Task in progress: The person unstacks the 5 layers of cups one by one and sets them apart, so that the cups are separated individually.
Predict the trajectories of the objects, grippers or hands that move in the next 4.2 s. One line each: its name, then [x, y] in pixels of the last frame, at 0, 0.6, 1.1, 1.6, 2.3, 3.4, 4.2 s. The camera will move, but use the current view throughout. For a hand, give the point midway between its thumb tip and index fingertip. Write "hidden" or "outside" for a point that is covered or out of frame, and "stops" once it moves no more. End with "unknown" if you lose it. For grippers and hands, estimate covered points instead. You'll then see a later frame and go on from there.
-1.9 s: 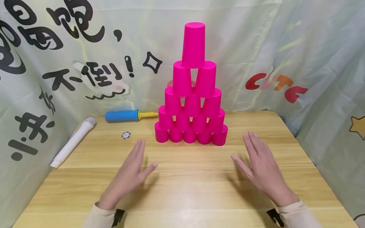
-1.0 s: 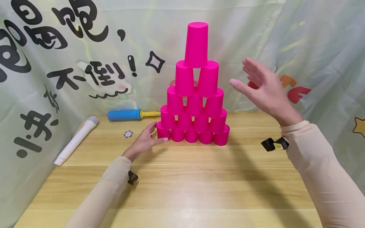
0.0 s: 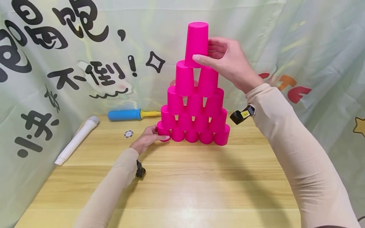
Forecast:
pink plastic cup: [197, 45] [206, 39] [242, 47] [255, 80] [249, 113] [242, 121] [242, 121]
right hand: [201, 47] [210, 44] [244, 53] [258, 83] [253, 115] [247, 123] [254, 92]

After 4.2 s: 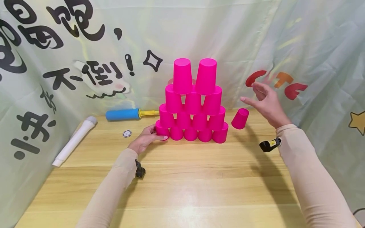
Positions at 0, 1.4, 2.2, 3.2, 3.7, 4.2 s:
pink plastic cup: [206, 77] [206, 76] [241, 76] [268, 102] [260, 117] [256, 120]
right hand: [252, 90] [208, 75] [243, 75] [271, 100] [264, 114] [260, 118]

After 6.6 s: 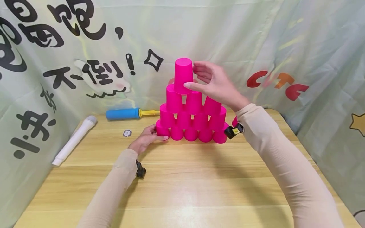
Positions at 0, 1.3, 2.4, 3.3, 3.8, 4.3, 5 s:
pink plastic cup: [184, 76] [211, 80] [282, 99] [278, 119] [273, 122] [272, 122] [276, 124]
right hand: [192, 73] [215, 75] [288, 97] [286, 116] [280, 119] [280, 116] [281, 94]

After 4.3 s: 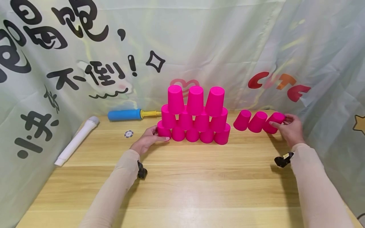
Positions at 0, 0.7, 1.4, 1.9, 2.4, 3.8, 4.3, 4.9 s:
pink plastic cup: [215, 101] [215, 101] [215, 101] [215, 101] [216, 101] [259, 124] [252, 131] [248, 133]
right hand: [282, 117] [283, 95] [246, 94] [225, 98] [219, 99] [263, 122] [257, 129] [253, 130]

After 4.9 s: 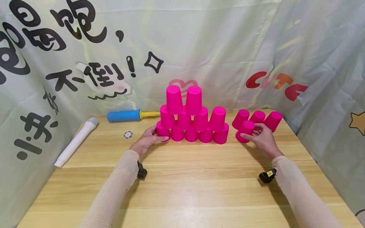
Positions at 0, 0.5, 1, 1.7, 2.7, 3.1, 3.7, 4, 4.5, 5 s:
pink plastic cup: [194, 100] [194, 100] [194, 100] [194, 100] [199, 100] [223, 105] [265, 116] [273, 123] [266, 131] [261, 133]
right hand: [251, 129] [253, 123] [247, 109] [208, 101] [202, 97] [228, 101] [271, 114] [279, 121] [273, 129] [268, 130]

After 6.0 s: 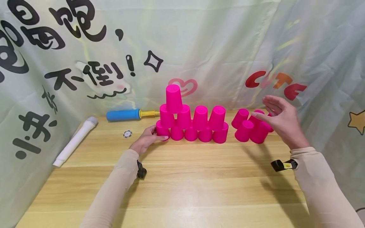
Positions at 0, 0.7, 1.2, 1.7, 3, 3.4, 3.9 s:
pink plastic cup: [174, 99] [174, 99] [174, 99] [174, 98] [225, 101] [259, 105] [283, 113]
right hand: [264, 105] [208, 99] [180, 96] [175, 96] [229, 99] [264, 101] [288, 111]

